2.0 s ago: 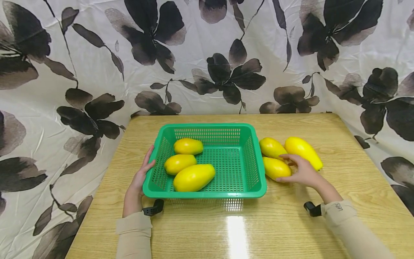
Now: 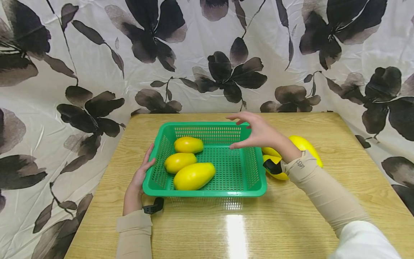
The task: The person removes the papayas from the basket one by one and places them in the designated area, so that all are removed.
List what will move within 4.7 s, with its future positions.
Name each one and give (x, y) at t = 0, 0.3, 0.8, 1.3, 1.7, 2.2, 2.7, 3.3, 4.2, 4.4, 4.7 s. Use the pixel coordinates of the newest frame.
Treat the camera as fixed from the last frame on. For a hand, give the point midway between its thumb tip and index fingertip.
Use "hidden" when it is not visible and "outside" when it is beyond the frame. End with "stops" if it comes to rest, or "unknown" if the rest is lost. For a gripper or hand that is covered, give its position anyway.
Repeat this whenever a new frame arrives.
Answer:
right hand: (222, 132) (209, 132) (194, 132) (185, 132) (180, 137) (178, 140) (176, 144) (178, 146) (181, 143) stops

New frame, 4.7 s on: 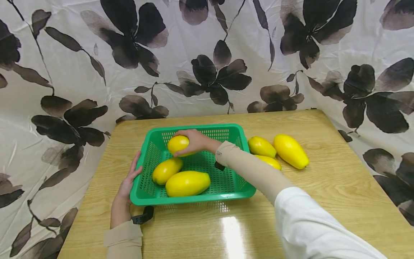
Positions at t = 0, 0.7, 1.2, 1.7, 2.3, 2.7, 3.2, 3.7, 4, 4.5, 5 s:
small yellow-green papaya: (181, 145) (196, 144) (211, 146) (232, 145) (249, 145) (263, 144) (286, 145) (302, 152) (302, 158) (297, 164) (294, 168)
right hand: (169, 146) (183, 145) (198, 147) (217, 146) (234, 145) (248, 143) (270, 143) (286, 148) (287, 154) (283, 161) (279, 165)

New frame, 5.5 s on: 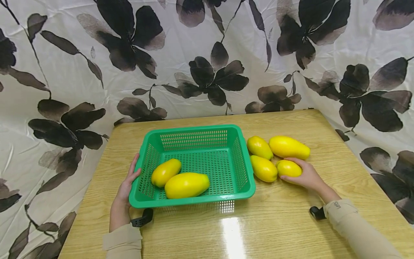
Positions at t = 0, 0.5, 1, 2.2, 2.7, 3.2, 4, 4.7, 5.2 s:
right hand: (275, 166) (276, 166) (281, 165) (259, 146) (228, 148) (202, 151) (174, 162) (170, 173) (171, 181)

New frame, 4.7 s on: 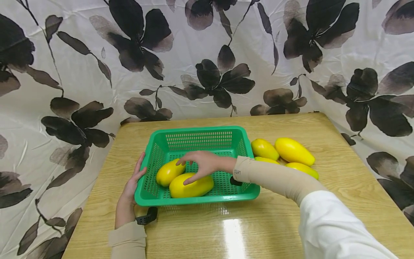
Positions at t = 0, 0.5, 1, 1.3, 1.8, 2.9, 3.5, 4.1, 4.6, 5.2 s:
large yellow papaya: (191, 185) (191, 185) (190, 185) (189, 186) (191, 177) (224, 153) (240, 153) (260, 159) (273, 164) (282, 174)
right hand: (176, 173) (176, 180) (176, 185) (175, 185) (176, 176) (208, 150) (224, 150) (245, 155) (257, 160) (267, 168)

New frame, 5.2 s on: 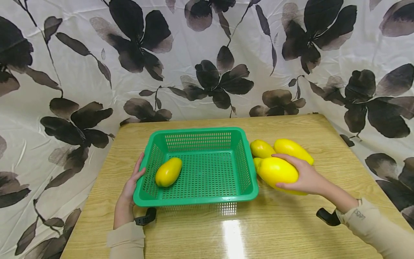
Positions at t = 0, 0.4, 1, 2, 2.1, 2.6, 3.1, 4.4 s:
large yellow papaya: (281, 175) (281, 182) (277, 186) (273, 193) (273, 193) (273, 191) (280, 192) (280, 192)
right hand: (267, 169) (267, 176) (264, 180) (259, 187) (259, 187) (260, 187) (266, 177) (214, 162)

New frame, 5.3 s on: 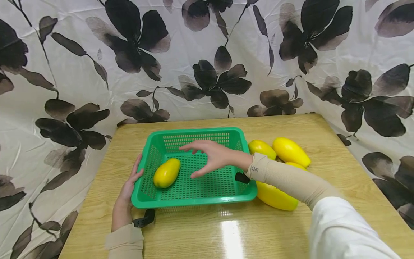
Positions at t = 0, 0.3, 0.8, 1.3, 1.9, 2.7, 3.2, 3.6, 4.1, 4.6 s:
small yellow-orange papaya: (167, 173) (167, 173) (167, 173) (167, 173) (167, 179) (168, 177) (170, 170) (173, 170) (183, 169) (203, 169)
right hand: (181, 163) (172, 164) (160, 164) (156, 170) (157, 181) (159, 182) (161, 175) (164, 174) (173, 173) (192, 173)

